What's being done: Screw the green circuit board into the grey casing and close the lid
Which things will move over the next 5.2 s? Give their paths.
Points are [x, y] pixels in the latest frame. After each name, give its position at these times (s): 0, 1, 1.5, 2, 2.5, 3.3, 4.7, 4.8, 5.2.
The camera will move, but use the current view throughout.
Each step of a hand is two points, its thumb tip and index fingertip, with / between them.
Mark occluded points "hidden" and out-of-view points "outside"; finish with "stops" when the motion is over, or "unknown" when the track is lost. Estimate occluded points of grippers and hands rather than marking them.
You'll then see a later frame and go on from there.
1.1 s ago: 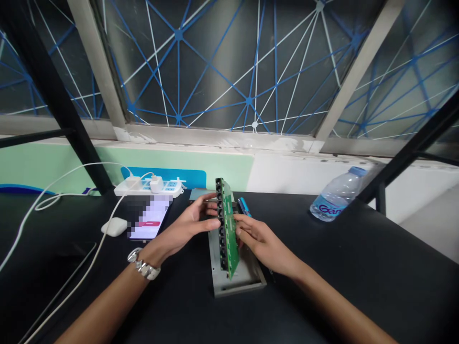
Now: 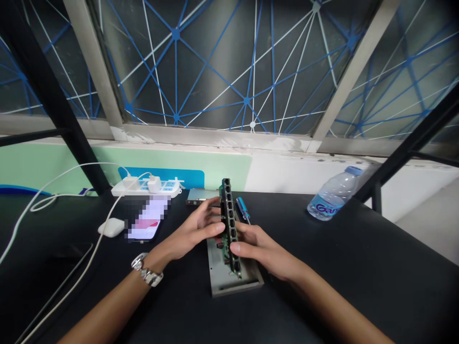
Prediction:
green circuit board: [230, 227] [224, 224] [220, 222] [217, 225] [218, 221] [224, 216] [224, 226] [226, 226] [227, 230]
left hand: [222, 225]/[224, 199] [212, 242]/[230, 232] [217, 242]/[214, 193] [213, 231]/[203, 182] [208, 221]/[199, 184] [205, 214]/[203, 191] [215, 229]/[216, 194] [221, 236]/[222, 200] [231, 241]/[227, 200]
right hand: [231, 249]/[215, 219] [242, 225]/[231, 207] [247, 217]/[239, 207] [231, 254]/[228, 240] [232, 257]/[237, 248] [237, 230]/[243, 237] [236, 237]/[242, 199] [233, 238]/[238, 200] [229, 238]/[224, 207]

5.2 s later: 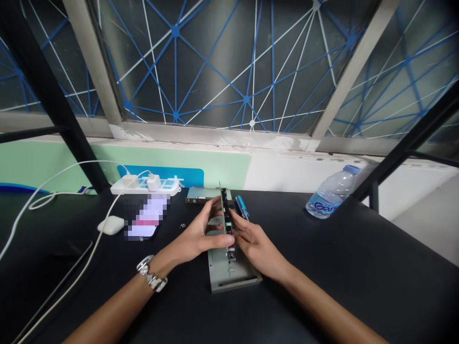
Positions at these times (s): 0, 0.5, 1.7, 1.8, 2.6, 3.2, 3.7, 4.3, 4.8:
left hand: [230, 238]/[226, 197] [229, 232]/[222, 192] [203, 209]/[211, 198] [204, 209]/[213, 199] [218, 214]/[229, 205] [219, 214]/[229, 208] [213, 213]/[221, 198] [208, 215]/[218, 202] [214, 242]/[234, 225]
right hand: [228, 234]/[224, 205] [231, 255]/[222, 209] [240, 233]/[229, 217] [238, 235]/[227, 217] [225, 270]/[220, 208] [227, 257]/[222, 205] [242, 234]/[230, 210] [239, 228]/[231, 216] [240, 225]/[234, 204]

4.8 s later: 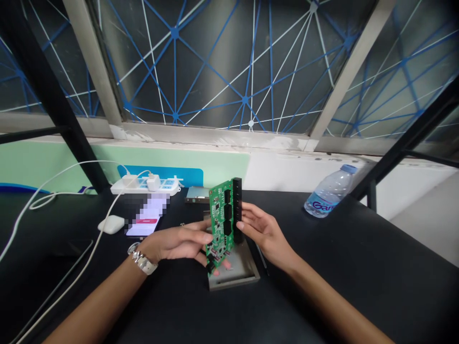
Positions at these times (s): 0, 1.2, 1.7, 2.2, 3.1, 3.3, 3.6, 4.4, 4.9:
left hand: [213, 240]/[232, 223] [207, 215]/[199, 179] [208, 217]/[205, 182] [208, 215]/[207, 193] [202, 196]/[206, 207] [201, 194]/[205, 211] [199, 191]/[206, 207] [206, 204]/[202, 200] [218, 220]/[215, 213]
right hand: [238, 224]/[233, 203] [225, 263]/[222, 219] [227, 247]/[222, 223] [235, 224]/[244, 234] [238, 218]/[244, 229] [238, 219]/[243, 230] [236, 219]/[242, 228] [242, 225]/[234, 210] [229, 237]/[233, 223]

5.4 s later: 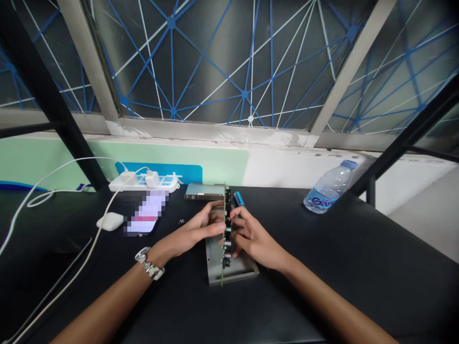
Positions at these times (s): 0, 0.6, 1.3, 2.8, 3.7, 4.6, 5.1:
green circuit board: [226, 229] [224, 218] [225, 215] [214, 213] stops
left hand: [225, 226]/[231, 204] [208, 216]/[216, 202] [209, 203]/[220, 199] [222, 210]/[222, 198] [219, 206]/[221, 205] [220, 207]/[220, 202] [220, 206]/[218, 197]
right hand: [230, 238]/[232, 222] [239, 235]/[233, 201] [228, 247]/[241, 196] [225, 258]/[224, 222] [228, 261]/[226, 258] [227, 263]/[227, 264] [229, 258]/[227, 260]

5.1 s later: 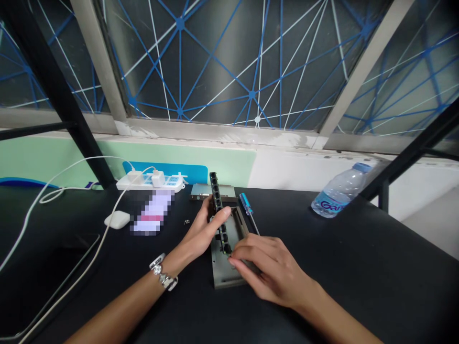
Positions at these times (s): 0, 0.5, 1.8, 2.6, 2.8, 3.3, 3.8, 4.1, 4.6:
green circuit board: [219, 215] [221, 217] [219, 218] [230, 217] [227, 223] [226, 229] [225, 214] [223, 218] [224, 236]
left hand: [227, 208]/[224, 199] [228, 210]/[226, 200] [224, 210]/[229, 204] [211, 199]/[220, 202] [215, 205]/[223, 217] [222, 209]/[225, 223] [208, 194]/[214, 201] [213, 199]/[221, 201] unknown
right hand: [237, 262]/[235, 264] [234, 268]/[235, 266] [233, 279]/[235, 274] [239, 236]/[242, 209] [230, 272]/[233, 215] [221, 291]/[227, 219] [243, 235]/[240, 204] [236, 240]/[232, 205] [229, 277]/[228, 207]

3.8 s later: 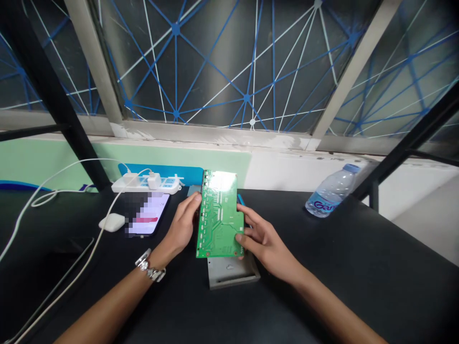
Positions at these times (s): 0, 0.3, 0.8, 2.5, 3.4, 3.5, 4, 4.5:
green circuit board: [219, 215] [217, 219] [218, 236] [223, 221] [233, 235] [234, 238] [242, 224] [233, 238]
right hand: [237, 235]/[234, 205] [230, 240]/[227, 206] [222, 277]/[222, 208] [230, 254]/[219, 220] [231, 234]/[222, 216] [228, 239]/[221, 216] [241, 221]/[239, 209] [245, 224]/[234, 211]

